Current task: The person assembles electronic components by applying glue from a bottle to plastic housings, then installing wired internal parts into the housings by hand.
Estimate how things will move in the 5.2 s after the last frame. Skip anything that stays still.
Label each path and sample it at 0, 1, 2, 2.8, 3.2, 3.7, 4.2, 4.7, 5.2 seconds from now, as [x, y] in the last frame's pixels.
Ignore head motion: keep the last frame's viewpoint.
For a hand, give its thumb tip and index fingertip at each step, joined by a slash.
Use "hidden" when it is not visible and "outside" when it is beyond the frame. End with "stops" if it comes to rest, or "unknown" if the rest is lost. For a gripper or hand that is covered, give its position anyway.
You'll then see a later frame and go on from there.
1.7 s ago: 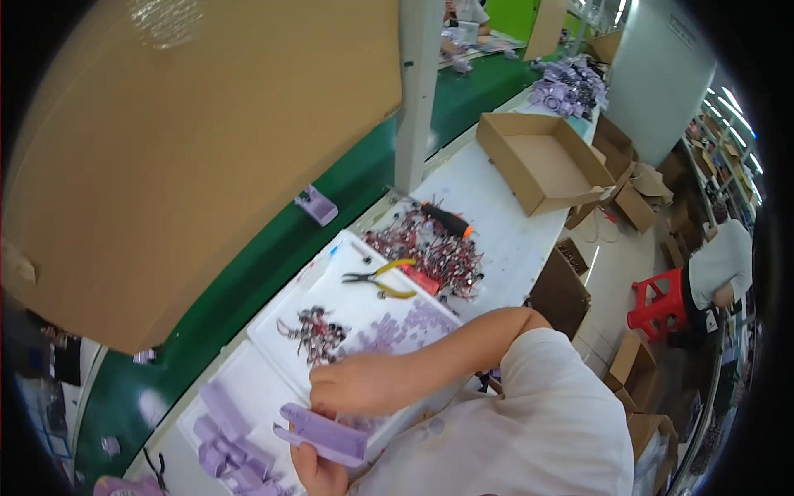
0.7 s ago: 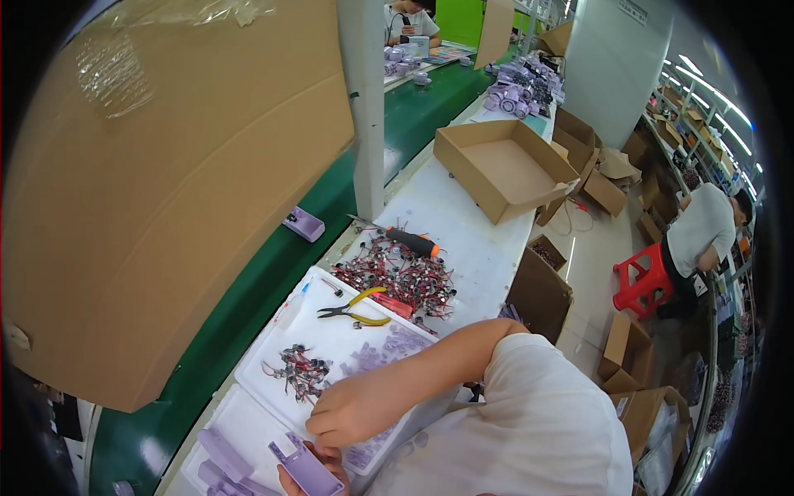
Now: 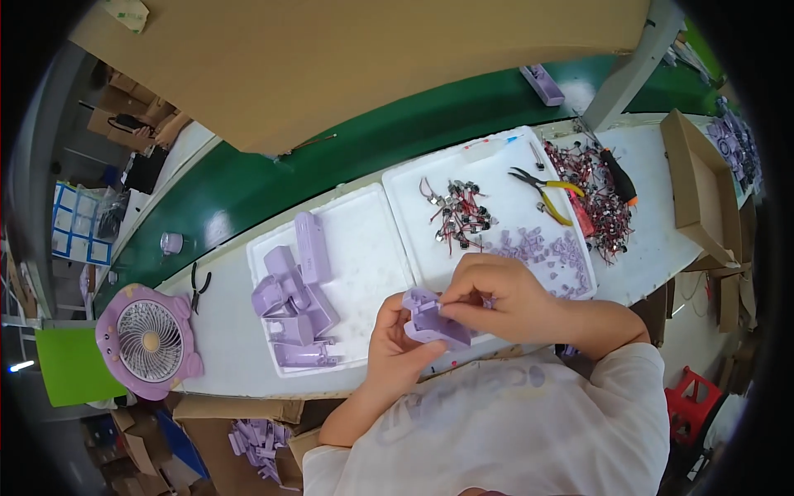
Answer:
purple plastic fan housing: [434, 320] [450, 319] [413, 328] [427, 336] [427, 334] [397, 323] [393, 326] [409, 315] [409, 325]
glue bottle with blue nozzle: [484, 149] [484, 149] [485, 175] [494, 302] [513, 281] [496, 157] stops
left hand: [441, 344]/[419, 295] [463, 347]/[432, 289] [402, 334]/[419, 298] [421, 346]/[431, 298] [419, 345]/[428, 297] [348, 332]/[374, 281] [405, 357]/[400, 294] [417, 333]/[415, 294] [432, 341]/[417, 303]
right hand: [452, 313]/[449, 303] [449, 312]/[454, 299] [477, 191]/[486, 167] [471, 321]/[462, 301] [477, 284]/[473, 266] [520, 170]/[501, 158] [493, 266]/[494, 262] [488, 259]/[489, 254] [464, 303]/[465, 294]

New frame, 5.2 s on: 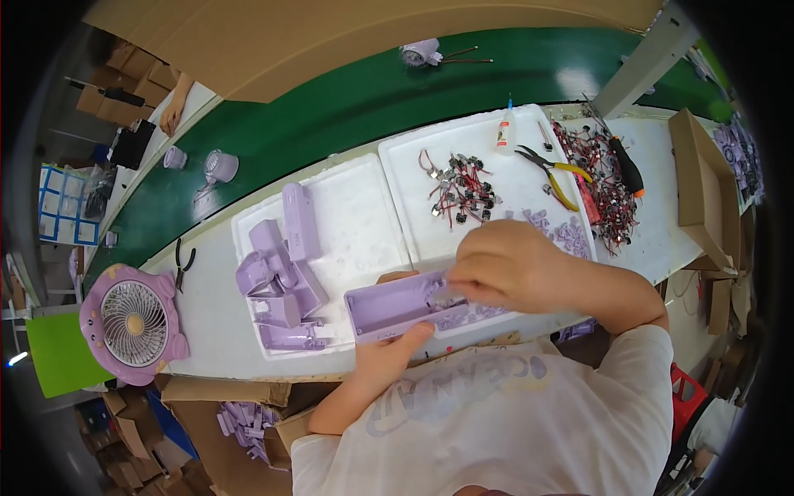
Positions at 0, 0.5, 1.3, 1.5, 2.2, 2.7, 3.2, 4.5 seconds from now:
purple plastic fan housing: [403, 308] [411, 325] [396, 279] [400, 280] [398, 297] [400, 296] [400, 294] [416, 301]
glue bottle with blue nozzle: [506, 131] [506, 131] [508, 126] [500, 130] [516, 281] [538, 248] [512, 274] [480, 137]
left hand: [427, 325]/[412, 283] [449, 331]/[424, 281] [396, 298]/[390, 267] [393, 294]/[400, 267] [402, 323]/[401, 281] [402, 324]/[401, 283] [408, 322]/[396, 274] [393, 302]/[401, 259]
right hand: [463, 286]/[465, 275] [454, 295]/[455, 286] [506, 141]/[498, 134] [509, 133]/[503, 125] [472, 319]/[468, 300] [484, 292]/[482, 276] [467, 313]/[468, 295] [494, 229]/[480, 221]

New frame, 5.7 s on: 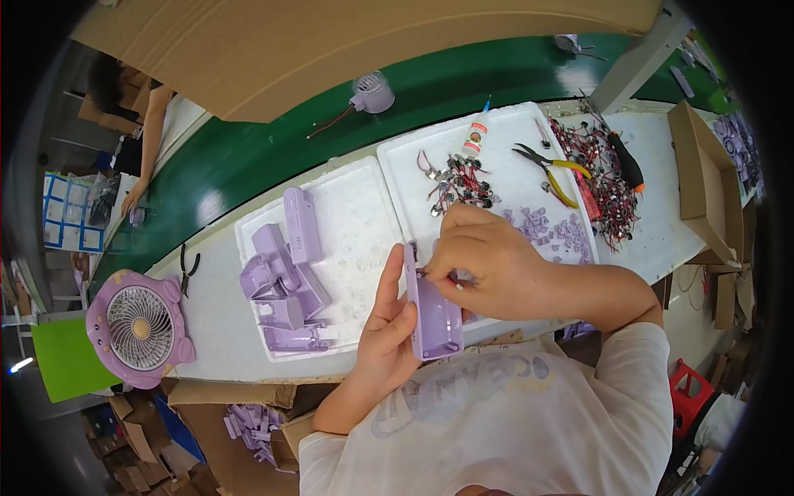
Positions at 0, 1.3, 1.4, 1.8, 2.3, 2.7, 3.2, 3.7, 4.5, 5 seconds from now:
purple plastic fan housing: [434, 305] [432, 297] [429, 294] [422, 288] [387, 135] [385, 105] [399, 98] stops
purple plastic fan housing: [301, 224] [301, 224] [301, 224] [301, 224] [299, 222] [332, 214] [335, 224] [392, 284] [397, 307] [407, 311]
left hand: [411, 304]/[397, 247] [408, 294]/[401, 238] [403, 288]/[398, 235] [396, 282]/[390, 235] [327, 243]/[289, 216] [343, 238]/[327, 227] [363, 236]/[329, 210] [370, 289]/[392, 253] [377, 311]/[410, 266] [374, 307]/[426, 275]
right hand: [442, 280]/[446, 277] [441, 269]/[443, 261] [444, 270]/[436, 256] [449, 297]/[442, 267] [417, 188]/[420, 173] [405, 128]/[406, 119] [443, 212]/[448, 207] [467, 247]/[465, 243] [446, 282]/[440, 278] [453, 292]/[444, 284]

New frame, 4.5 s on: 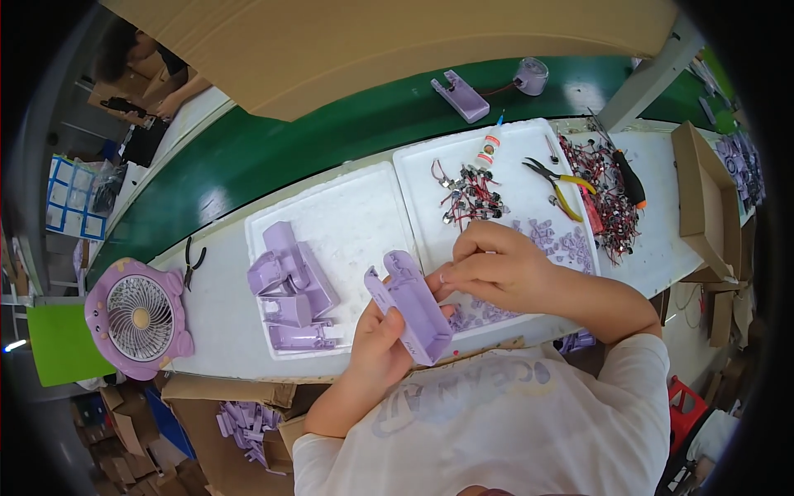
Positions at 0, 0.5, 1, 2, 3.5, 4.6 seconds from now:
purple plastic fan housing: [411, 308] [419, 311] [430, 318] [455, 309] [429, 314] [407, 304]
glue bottle with blue nozzle: [490, 145] [490, 145] [490, 145] [490, 145] [515, 273] [497, 156]
left hand: [391, 310]/[423, 269] [388, 306]/[436, 279] [429, 336]/[433, 275] [467, 338]/[436, 280] [419, 332]/[431, 279] [431, 359]/[403, 268]
right hand: [457, 286]/[452, 281] [464, 295]/[457, 286] [474, 280]/[465, 272] [453, 298]/[454, 284] [474, 291]/[470, 272] [491, 265]/[495, 260]

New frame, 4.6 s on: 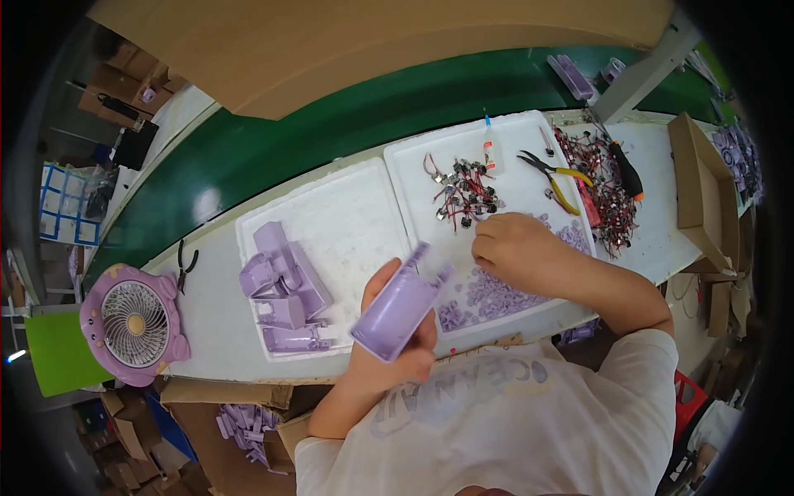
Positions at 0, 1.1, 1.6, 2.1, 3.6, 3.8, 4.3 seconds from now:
purple plastic fan housing: [401, 305] [420, 334] [403, 286] [394, 289] [378, 294] [380, 292] [413, 296]
glue bottle with blue nozzle: [491, 151] [491, 151] [491, 151] [525, 180] [526, 123] [512, 134] [512, 134]
left hand: [427, 360]/[396, 267] [469, 348]/[434, 281] [426, 309]/[396, 262] [405, 311]/[388, 264] [400, 316]/[373, 270] [405, 324]/[370, 274] [373, 293]/[393, 286]
right hand: [486, 260]/[490, 255] [449, 297]/[453, 291] [480, 228]/[469, 221] [482, 201]/[478, 191] [524, 120]/[514, 111] [513, 161]/[505, 154] [475, 211]/[478, 204]

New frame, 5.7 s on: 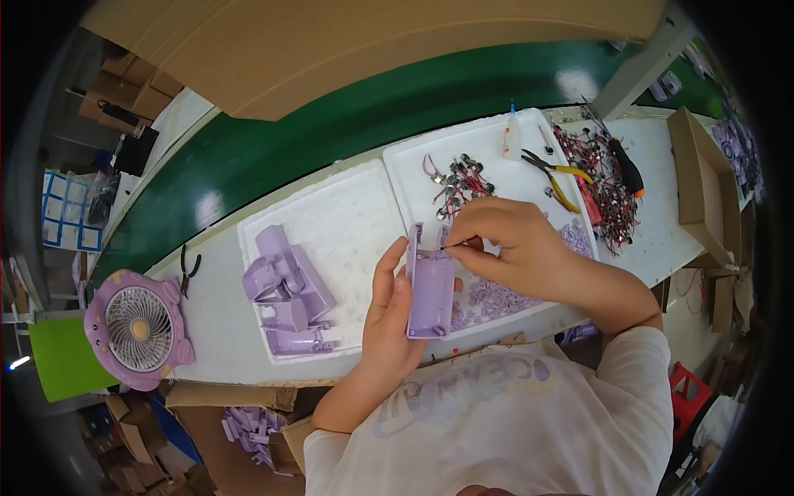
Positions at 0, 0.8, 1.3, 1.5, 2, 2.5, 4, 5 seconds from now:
purple plastic fan housing: [431, 284] [442, 290] [438, 288] [438, 288] [430, 280] [406, 281] [445, 89] [478, 85]
purple plastic fan housing: [261, 278] [261, 278] [261, 278] [261, 278] [261, 278] [261, 278] [262, 276] [408, 318]
small component with red and black wires: [444, 247] [437, 273] [437, 256] [438, 256] [429, 252] [422, 249] hidden hidden
left hand: [398, 275]/[406, 239] [411, 277]/[429, 260] [407, 270]/[425, 249] [410, 271]/[424, 250] [403, 266]/[415, 246] [386, 263]/[404, 246] [268, 294]/[247, 250] [401, 314]/[405, 268]
right hand: [461, 254]/[458, 245] [456, 282]/[448, 273] [457, 263]/[455, 255] [459, 262]/[457, 254] [448, 259]/[442, 249] [444, 294]/[451, 277] [451, 107]/[453, 101] [468, 286]/[468, 280]

